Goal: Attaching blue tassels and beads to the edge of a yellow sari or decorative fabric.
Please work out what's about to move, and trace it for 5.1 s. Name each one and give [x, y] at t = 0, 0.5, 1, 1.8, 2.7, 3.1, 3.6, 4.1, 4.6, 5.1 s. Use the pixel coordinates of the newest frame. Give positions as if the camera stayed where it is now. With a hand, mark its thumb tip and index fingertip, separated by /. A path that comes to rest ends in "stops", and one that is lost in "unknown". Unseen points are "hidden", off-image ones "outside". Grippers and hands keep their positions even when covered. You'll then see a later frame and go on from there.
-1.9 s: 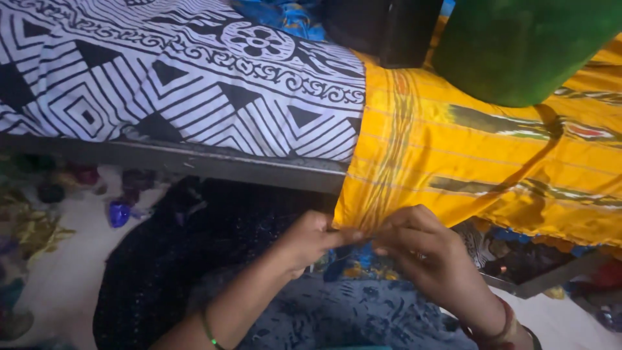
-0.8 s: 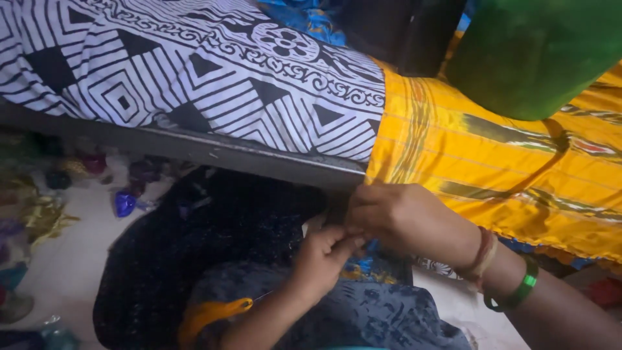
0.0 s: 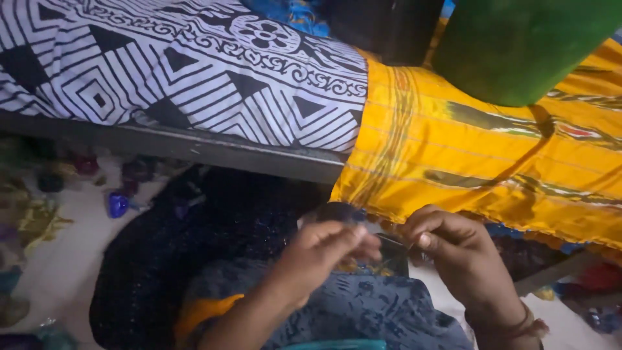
yellow sari: [481, 156] [481, 156] [481, 156] [481, 156] [481, 156] [495, 153] [479, 156] [490, 162] [502, 167] [501, 161]
blue tassel thread bundle: [350, 216] [350, 216] [350, 216] [350, 216] [350, 216] [354, 245] [330, 262] [353, 247] [352, 261] [351, 276]
thin gold thread: [394, 240] [391, 244] [391, 237] [393, 256] hidden hidden hidden hidden hidden hidden
left hand: [357, 230]/[371, 238] [365, 257]/[365, 260] [328, 267]/[331, 266] [360, 272]/[363, 275] [330, 219]/[325, 195] [355, 222]/[358, 217] [356, 235]/[360, 235] [351, 232]/[354, 231] [348, 231]/[346, 226] [355, 244]/[358, 237]
right hand: [419, 239]/[413, 240] [424, 240]/[415, 240] [419, 236]/[413, 233] [430, 234]/[421, 236] [401, 257]/[398, 248] [402, 250]/[393, 242] [371, 243]/[371, 238] [357, 227]/[348, 216] [348, 212]/[343, 207] [368, 249]/[363, 231]

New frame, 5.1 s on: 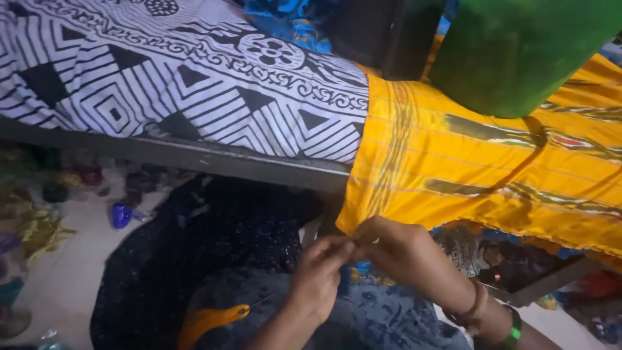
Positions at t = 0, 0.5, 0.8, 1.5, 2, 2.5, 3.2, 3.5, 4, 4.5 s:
yellow sari: [481, 165] [485, 167] [483, 165] [478, 157] [486, 151] [486, 148] [480, 153] stops
blue tassel thread bundle: [345, 279] hidden hidden hidden hidden [354, 254] [353, 263] [349, 252] [345, 258] [343, 257]
thin gold thread: hidden hidden hidden hidden hidden hidden [354, 237] [346, 238] stops
left hand: [351, 249]/[353, 242] [346, 244]/[343, 241] [340, 251]/[338, 244] [337, 246]/[333, 237] [331, 234]/[328, 230] [344, 245]/[344, 241] [354, 243]/[345, 242] [335, 241]/[329, 238] [327, 243]/[324, 246] [331, 240]/[328, 235]
right hand: [362, 253]/[357, 236] [341, 231]/[333, 223] [342, 227]/[343, 218] [360, 247]/[338, 234] [334, 217]/[338, 211] [368, 231]/[367, 223] [360, 240]/[354, 243] [357, 243]/[356, 246] [355, 244]/[355, 246] [352, 247]/[356, 248]

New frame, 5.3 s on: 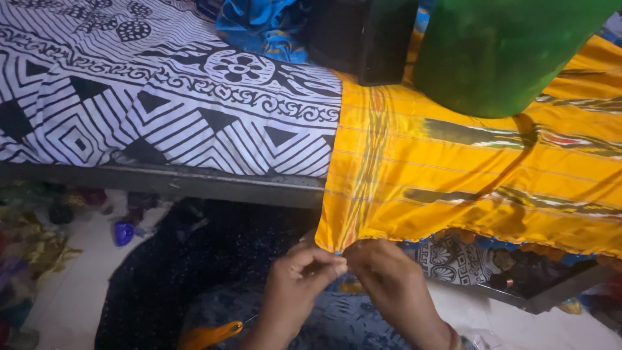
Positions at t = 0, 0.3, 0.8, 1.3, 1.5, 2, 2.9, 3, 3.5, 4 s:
thin gold thread: [342, 256] hidden hidden hidden hidden [345, 266] [343, 266] [345, 269] hidden hidden
left hand: [342, 271]/[338, 266] [346, 270]/[344, 264] [339, 269]/[333, 265] [339, 278]/[333, 277] [330, 283]/[334, 279] [337, 289]/[332, 279] [330, 266]/[325, 268] [334, 273]/[331, 270] [333, 272]/[332, 268] [323, 264]/[316, 260]
right hand: [355, 268]/[353, 260] [364, 265]/[354, 252] [353, 274]/[342, 251] [360, 266]/[355, 254] [358, 258]/[352, 248] [352, 275]/[352, 270] [369, 272]/[355, 267] [368, 275]/[358, 262] [352, 263]/[348, 242] [342, 269]/[334, 251]

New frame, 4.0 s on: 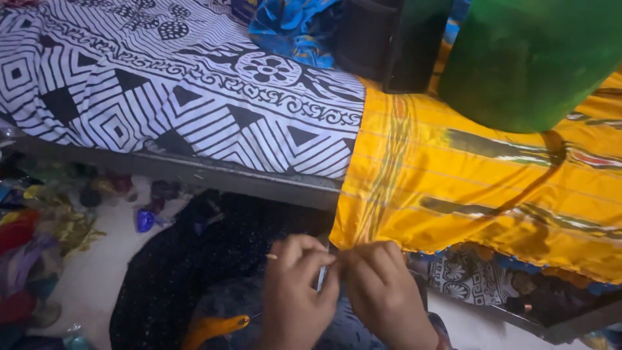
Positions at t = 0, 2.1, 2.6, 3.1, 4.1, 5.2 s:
yellow sari: [481, 180] [536, 182] [525, 172] [513, 183] [508, 180] [490, 176]
blue tassel thread bundle: hidden [347, 244] [339, 242] [345, 255] [333, 257] [320, 294]
black-handled scissors: hidden hidden hidden [394, 311] [440, 306] outside
left hand: [334, 266]/[327, 262] [335, 231]/[333, 228] [335, 231]/[331, 228] [330, 245]/[327, 246] [345, 239]/[349, 240] [315, 288]/[320, 294]

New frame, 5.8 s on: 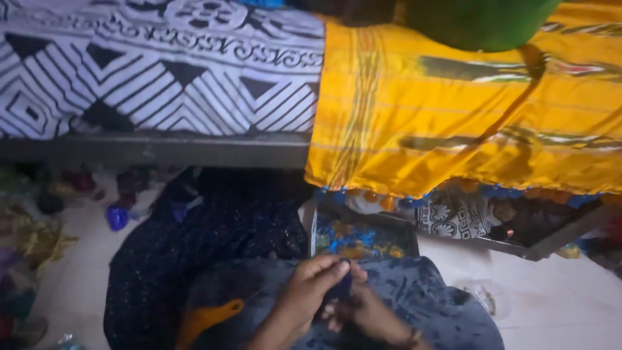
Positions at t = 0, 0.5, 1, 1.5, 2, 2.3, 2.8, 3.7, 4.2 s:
yellow sari: [465, 112] [478, 117] [470, 111] [468, 115] [455, 124] [451, 123] [461, 134] stops
teal comb: [367, 335] [367, 335] [367, 335] [367, 335] [367, 335] [367, 335] [367, 335] outside [439, 244]
blue thread bundle with needle: hidden hidden hidden hidden [465, 292] [465, 292] [465, 292] [280, 272] [261, 281]
left hand: [342, 267]/[354, 276] [318, 206]/[317, 191] [321, 214]/[319, 210] [330, 218]/[328, 210] [324, 209]/[336, 215] [337, 203]/[339, 204] [320, 271]/[317, 270] [259, 250]/[266, 241] [241, 249]/[244, 240]
right hand: [337, 310]/[328, 296] [470, 254]/[475, 226] [420, 314]/[413, 293] [368, 236]/[359, 241] unknown

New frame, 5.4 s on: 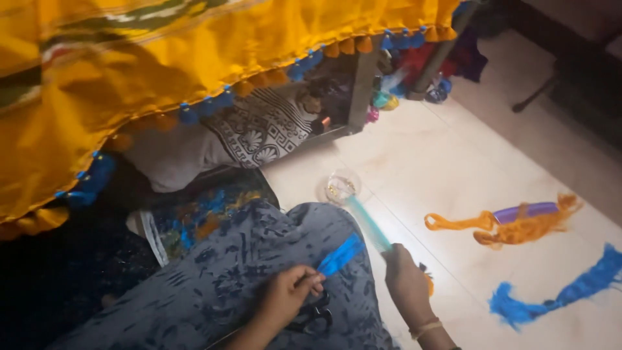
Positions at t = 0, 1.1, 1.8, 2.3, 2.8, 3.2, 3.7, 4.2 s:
yellow sari: [175, 63] [175, 63] [175, 63] [175, 63] [150, 67] [131, 72] [134, 77] [127, 83]
teal comb: [370, 225] [379, 228] [273, 326] hidden hidden hidden hidden hidden
blue thread bundle with needle: [338, 257] [331, 264] [254, 293] [246, 246] [202, 268] [168, 286] [124, 308] hidden
left hand: [315, 276]/[319, 279] [304, 282]/[305, 286] [247, 301]/[244, 289] [131, 288]/[127, 275] [27, 310]/[24, 313] [14, 340]/[8, 342] outside [7, 349]/[4, 342]
right hand: [387, 258]/[389, 253] [394, 260]/[394, 252] [276, 284]/[265, 271] [253, 196]/[249, 196] [141, 269]/[145, 282] [168, 273]/[166, 284] [157, 263]/[146, 248] [125, 296]/[121, 284]

